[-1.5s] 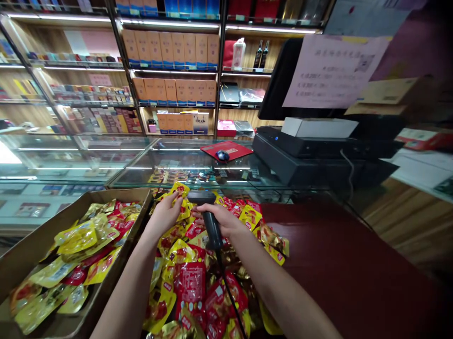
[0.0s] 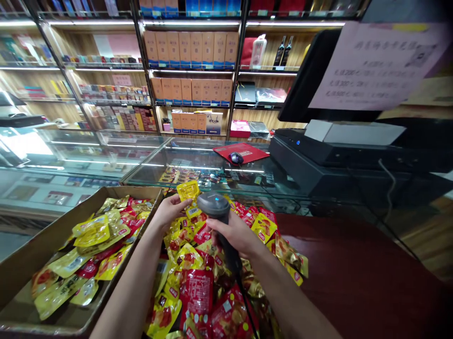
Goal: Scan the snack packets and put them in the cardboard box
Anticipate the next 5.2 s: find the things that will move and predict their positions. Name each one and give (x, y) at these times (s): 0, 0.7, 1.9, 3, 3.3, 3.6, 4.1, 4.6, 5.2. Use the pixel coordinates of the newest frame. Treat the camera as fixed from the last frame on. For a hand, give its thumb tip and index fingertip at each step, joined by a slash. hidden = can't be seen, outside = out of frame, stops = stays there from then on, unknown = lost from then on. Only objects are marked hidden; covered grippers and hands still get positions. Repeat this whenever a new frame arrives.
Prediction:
black handheld barcode scanner: (220, 224) (200, 234) (203, 233) (182, 222) (136, 228) (180, 226) (241, 226) (238, 229) (235, 227)
yellow snack packet: (188, 192) (185, 187) (183, 187) (153, 208) (110, 233) (109, 237) stops
red snack packet: hidden hidden hidden hidden hidden hidden (215, 228) (217, 222) (202, 207)
left hand: (194, 201)/(192, 199) (186, 194)/(187, 197) (186, 194)/(187, 194) (124, 197)/(146, 196) (79, 211)/(94, 201) (145, 205)/(156, 200) (213, 214)/(210, 226) (222, 231)/(209, 226) (209, 215)/(210, 210)
right hand: (207, 221)/(209, 227) (187, 235)/(192, 235) (189, 233)/(191, 230) (173, 206)/(166, 207) (123, 216)/(118, 218) (171, 214)/(165, 214) (230, 214)/(228, 214) (228, 217)/(228, 218) (225, 222)/(219, 215)

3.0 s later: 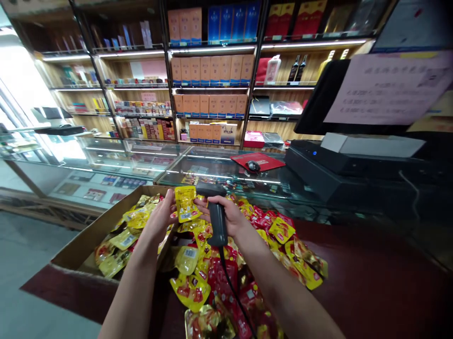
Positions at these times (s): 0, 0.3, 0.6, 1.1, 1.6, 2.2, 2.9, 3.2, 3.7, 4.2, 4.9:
black handheld barcode scanner: (216, 213) (181, 215) (213, 216) (263, 224) (259, 227) (260, 219) (239, 236) (238, 237) (238, 238) (238, 237) (255, 222)
yellow snack packet: (186, 203) (151, 221) (150, 225) stops
red snack packet: hidden hidden hidden (238, 224) (238, 221) (228, 204) (217, 199) (217, 200) (216, 200) (216, 200) (226, 208)
left hand: (174, 189)/(184, 192) (143, 197)/(146, 193) (187, 197)/(190, 195) (237, 212)/(233, 223) (245, 228)/(232, 224) (234, 212)/(234, 208) (220, 198)/(217, 199) (220, 199)/(216, 201) (220, 199)/(217, 200) (221, 199)/(218, 199) (223, 194)/(225, 198)
right hand: (208, 200)/(203, 200) (172, 204)/(168, 205) (206, 206)/(201, 206) (252, 213)/(250, 213) (250, 216)/(250, 217) (252, 215)/(245, 209) (227, 237)/(232, 240) (227, 237)/(232, 242) (227, 238)/(233, 244) (227, 238)/(234, 244) (248, 214)/(245, 211)

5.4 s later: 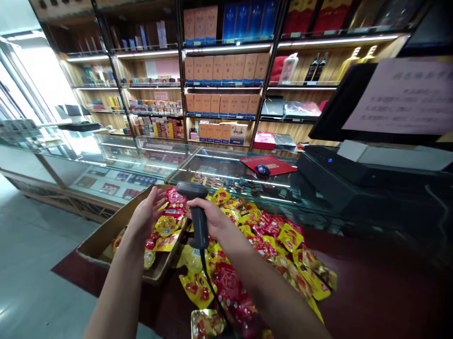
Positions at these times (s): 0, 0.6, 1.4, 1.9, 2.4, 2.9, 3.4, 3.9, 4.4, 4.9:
black handheld barcode scanner: (197, 213) (248, 222) (261, 223) (248, 229) (244, 230) (244, 232) (244, 232) (248, 218) (197, 205) (239, 220)
red snack packet: (176, 199) (179, 218) (179, 218) (179, 218) (179, 218) (179, 218) (179, 218) hidden hidden hidden
yellow snack packet: hidden (223, 215) (221, 205) (225, 193) (224, 194) (222, 198) (221, 199) (218, 202) (174, 200) (159, 222)
left hand: (157, 189)/(165, 190) (220, 205)/(220, 199) (230, 212)/(227, 209) (233, 194)/(227, 193) (233, 194)/(227, 195) (231, 199)/(226, 198) (231, 199)/(226, 197) (225, 200)/(221, 202) (158, 183)/(168, 190) (205, 189)/(207, 196)
right hand: (188, 203)/(188, 205) (238, 212)/(234, 210) (251, 218)/(247, 216) (238, 226)/(241, 229) (234, 229)/(238, 233) (234, 231)/(238, 233) (233, 231)/(237, 234) (239, 212)/(235, 210) (187, 198)/(191, 200) (227, 210)/(226, 211)

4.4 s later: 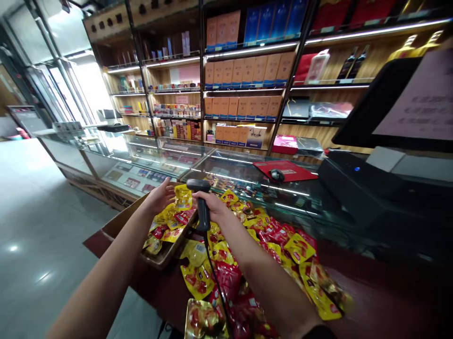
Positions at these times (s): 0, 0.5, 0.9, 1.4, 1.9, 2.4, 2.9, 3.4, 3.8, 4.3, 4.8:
black handheld barcode scanner: (202, 202) (242, 221) (264, 231) (260, 229) (258, 231) (247, 238) (244, 240) (244, 241) (247, 239) (251, 236) (197, 207)
yellow snack packet: (183, 197) (169, 215) (169, 215) (169, 215) (169, 215) hidden hidden hidden hidden hidden hidden
gold snack packet: hidden hidden (240, 217) (237, 217) (231, 219) (225, 212) (222, 213) (222, 212) (223, 213) (228, 227) (180, 202)
left hand: (170, 179)/(178, 187) (211, 189)/(213, 195) (240, 205)/(238, 209) (240, 208)/(236, 214) (236, 214)/(230, 209) (228, 208)/(223, 202) (228, 211)/(222, 206) (228, 211)/(222, 205) (228, 212)/(221, 208) (228, 214)/(223, 217) (176, 188)/(176, 194)
right hand: (193, 195)/(197, 198) (230, 210)/(230, 211) (256, 221)/(255, 219) (254, 221)/(247, 218) (247, 226)/(245, 226) (235, 235)/(238, 234) (232, 235)/(236, 238) (232, 237)/(236, 239) (235, 235)/(235, 232) (242, 225)/(238, 223) (189, 199)/(192, 202)

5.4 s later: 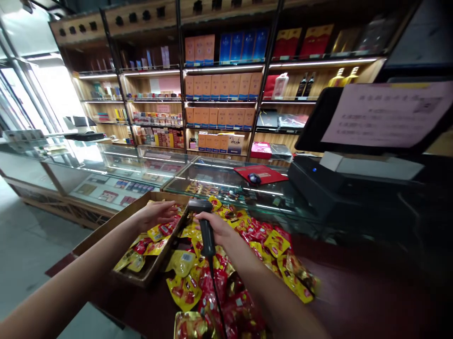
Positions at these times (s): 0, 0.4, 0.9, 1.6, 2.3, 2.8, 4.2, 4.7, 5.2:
black handheld barcode scanner: (205, 224) (245, 233) (246, 232) (244, 231) (237, 237) (236, 238) (239, 233) (199, 215) (157, 218)
yellow snack packet: hidden (223, 225) (225, 223) (219, 220) (213, 215) (214, 214) (213, 215) (182, 211) (139, 214)
left hand: (177, 202)/(178, 205) (221, 216)/(219, 217) (227, 224)/(224, 218) (226, 230)/(225, 219) (216, 217)/(212, 217) (218, 220)/(213, 220) (215, 220)/(212, 219) (178, 201)/(179, 204) (131, 201)/(131, 203)
right hand: (197, 216)/(196, 218) (236, 224)/(236, 224) (238, 224)/(239, 226) (237, 224)/(234, 222) (227, 234)/(229, 238) (224, 235)/(229, 240) (230, 229)/(228, 226) (191, 207)/(192, 210) (147, 211)/(151, 213)

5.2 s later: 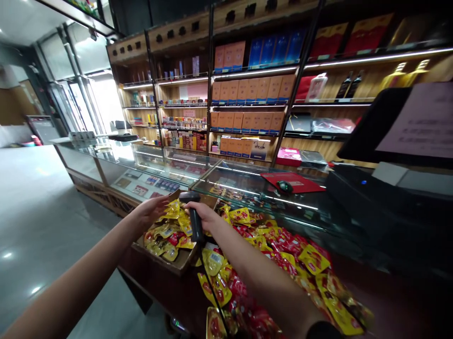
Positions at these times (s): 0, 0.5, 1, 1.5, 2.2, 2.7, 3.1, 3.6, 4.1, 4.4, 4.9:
black handheld barcode scanner: (194, 215) (255, 237) (284, 247) (283, 243) (285, 241) (271, 251) (266, 254) (265, 254) (267, 254) (270, 239) (224, 210)
yellow snack packet: hidden hidden hidden (251, 245) (253, 230) (242, 216) (243, 218) (244, 218) (244, 219) (246, 222) (205, 203)
left hand: (170, 197)/(170, 198) (236, 211)/(237, 213) (261, 236)/(257, 233) (256, 249)/(255, 242) (257, 240)/(252, 235) (246, 219)/(239, 218) (246, 221)/(238, 220) (247, 222)/(238, 219) (247, 221)/(238, 221) (246, 224)/(242, 222) (191, 191)/(200, 199)
right hand: (185, 207)/(189, 209) (245, 222)/(246, 223) (274, 237)/(276, 240) (273, 234)/(273, 237) (280, 233)/(272, 230) (260, 246)/(263, 250) (252, 246)/(257, 251) (252, 246)/(256, 251) (254, 246)/(256, 250) (263, 229)/(259, 228) (220, 200)/(219, 201)

